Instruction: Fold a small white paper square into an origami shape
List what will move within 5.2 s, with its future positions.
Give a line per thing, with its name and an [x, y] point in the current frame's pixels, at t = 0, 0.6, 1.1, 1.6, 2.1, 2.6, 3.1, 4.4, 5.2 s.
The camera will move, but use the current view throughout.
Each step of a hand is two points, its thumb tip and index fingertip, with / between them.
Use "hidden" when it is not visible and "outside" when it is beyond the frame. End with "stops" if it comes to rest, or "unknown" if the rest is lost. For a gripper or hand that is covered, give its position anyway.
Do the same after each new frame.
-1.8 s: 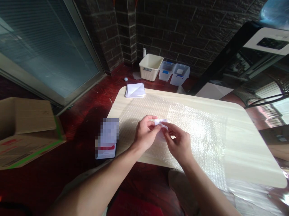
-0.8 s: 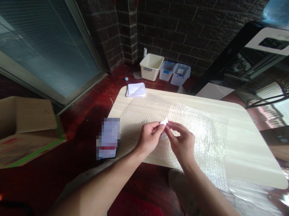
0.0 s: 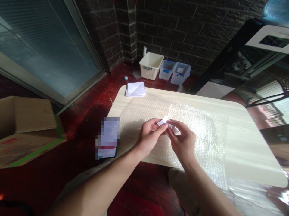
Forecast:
small white origami paper: [166, 122] [161, 125] [162, 126] [161, 127] [161, 130] [164, 129] [163, 121] [159, 118] [156, 121]
left hand: [169, 124]/[168, 125] [163, 124]/[161, 126] [165, 128]/[166, 129] [163, 127]/[164, 130] [163, 123]/[161, 122] [163, 121]/[162, 125] [164, 120]/[162, 123] [167, 124]/[166, 122] [161, 121]/[159, 123]
right hand: [166, 126]/[166, 123] [162, 128]/[160, 125] [164, 128]/[160, 126] [163, 128]/[159, 127] [160, 127]/[162, 125] [169, 122]/[167, 129] [166, 123]/[165, 129] [166, 126]/[164, 124] [166, 127]/[164, 126]

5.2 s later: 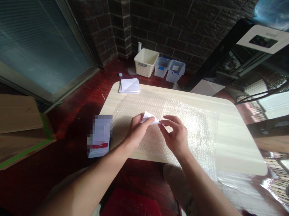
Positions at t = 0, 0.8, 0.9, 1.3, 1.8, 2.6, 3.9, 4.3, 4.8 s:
small white origami paper: [151, 118] [160, 130] [159, 127] [157, 124] [159, 126] [158, 126] [156, 125] [155, 123] [161, 125]
left hand: [155, 118]/[154, 120] [159, 121]/[156, 125] [158, 123]/[155, 127] [158, 124]/[154, 125] [157, 122]/[156, 127] [153, 122]/[153, 126] [152, 121]/[150, 117] [149, 117]/[146, 114] [153, 116]/[151, 116]
right hand: [160, 124]/[159, 123] [159, 122]/[165, 123] [159, 123]/[162, 125] [156, 126]/[159, 124] [156, 128]/[158, 127] [153, 128]/[154, 125] [152, 126]/[151, 122] [152, 127]/[153, 118] [161, 120]/[159, 129]

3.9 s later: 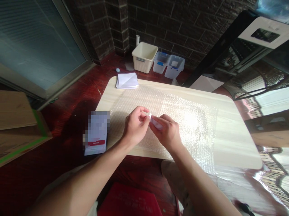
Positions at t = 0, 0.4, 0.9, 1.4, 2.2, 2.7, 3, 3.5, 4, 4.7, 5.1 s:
left hand: [150, 117]/[149, 113] [147, 113]/[144, 110] [152, 112]/[149, 111] [158, 117]/[156, 122] [156, 117]/[156, 119] [156, 116]/[154, 117] [155, 117]/[154, 118] [157, 118]/[153, 122] [159, 119]/[154, 118] [159, 120]/[157, 122] [157, 121]/[156, 124]
right hand: [150, 122]/[149, 118] [151, 123]/[152, 114] [160, 116]/[158, 125] [163, 116]/[162, 122] [162, 118]/[163, 124] [161, 118]/[162, 122] [160, 119]/[161, 123] [160, 120]/[161, 121] [160, 119]/[161, 123] [159, 119]/[159, 123] [159, 120]/[160, 126]

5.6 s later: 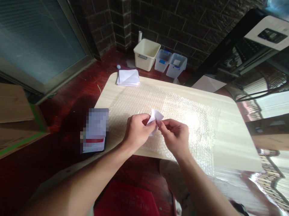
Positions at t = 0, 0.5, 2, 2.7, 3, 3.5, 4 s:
small white origami paper: [155, 119] [158, 122] [158, 123] [160, 119] [163, 118] [153, 120] [153, 116]
left hand: [156, 121]/[152, 128] [158, 117]/[156, 121] [159, 117]/[158, 119] [159, 118]/[160, 120] [163, 120]/[157, 119] [159, 120]/[156, 117] [161, 122]/[161, 120]
right hand: [157, 122]/[157, 127] [159, 119]/[161, 126] [162, 121]/[163, 124] [157, 122]/[161, 122] [161, 122]/[163, 124] [159, 123]/[161, 125] [158, 123]/[159, 123]

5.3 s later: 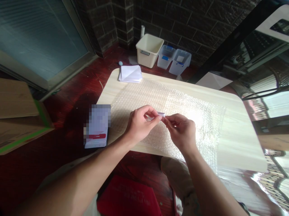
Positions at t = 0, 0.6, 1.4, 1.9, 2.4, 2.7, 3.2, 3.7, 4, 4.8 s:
small white origami paper: [158, 116] [156, 118] [159, 120] [156, 121] [157, 121] [155, 125] [160, 121] [160, 121] [161, 123] [157, 121]
left hand: [161, 116]/[158, 117] [155, 112]/[154, 115] [165, 118]/[160, 117] [168, 123]/[162, 119] [164, 123]/[163, 117] [161, 126]/[162, 117] [166, 122]/[164, 114] [167, 119]/[165, 118] [167, 120]/[164, 119] [160, 119]/[155, 111]
right hand: [161, 117]/[162, 121] [158, 122]/[158, 122] [168, 120]/[168, 119] [163, 122]/[163, 123] [164, 123]/[162, 124] [163, 126]/[162, 131] [167, 121]/[167, 124] [168, 118]/[168, 122] [168, 119]/[168, 124] [163, 123]/[163, 121]

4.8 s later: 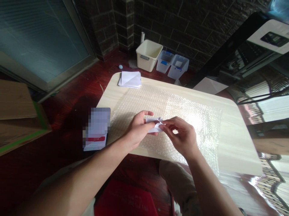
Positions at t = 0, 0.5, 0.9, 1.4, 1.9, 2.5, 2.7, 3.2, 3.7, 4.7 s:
small white origami paper: [156, 125] [158, 125] [159, 125] [158, 126] [164, 120] [160, 117] [158, 119] [160, 118] [157, 117] [163, 117]
left hand: [159, 123]/[153, 115] [161, 126]/[153, 114] [164, 127]/[155, 116] [163, 124]/[152, 115] [157, 114]/[156, 113] [159, 117]/[158, 122] [151, 114]/[150, 122] [165, 121]/[155, 110] [166, 117]/[164, 114] [164, 113]/[161, 122]
right hand: [162, 127]/[161, 124] [169, 125]/[165, 120] [166, 127]/[165, 129] [164, 130]/[164, 130] [164, 127]/[165, 129] [166, 122]/[162, 128] [175, 115]/[167, 115] [164, 117]/[164, 122] [165, 121]/[161, 110] [164, 121]/[167, 120]

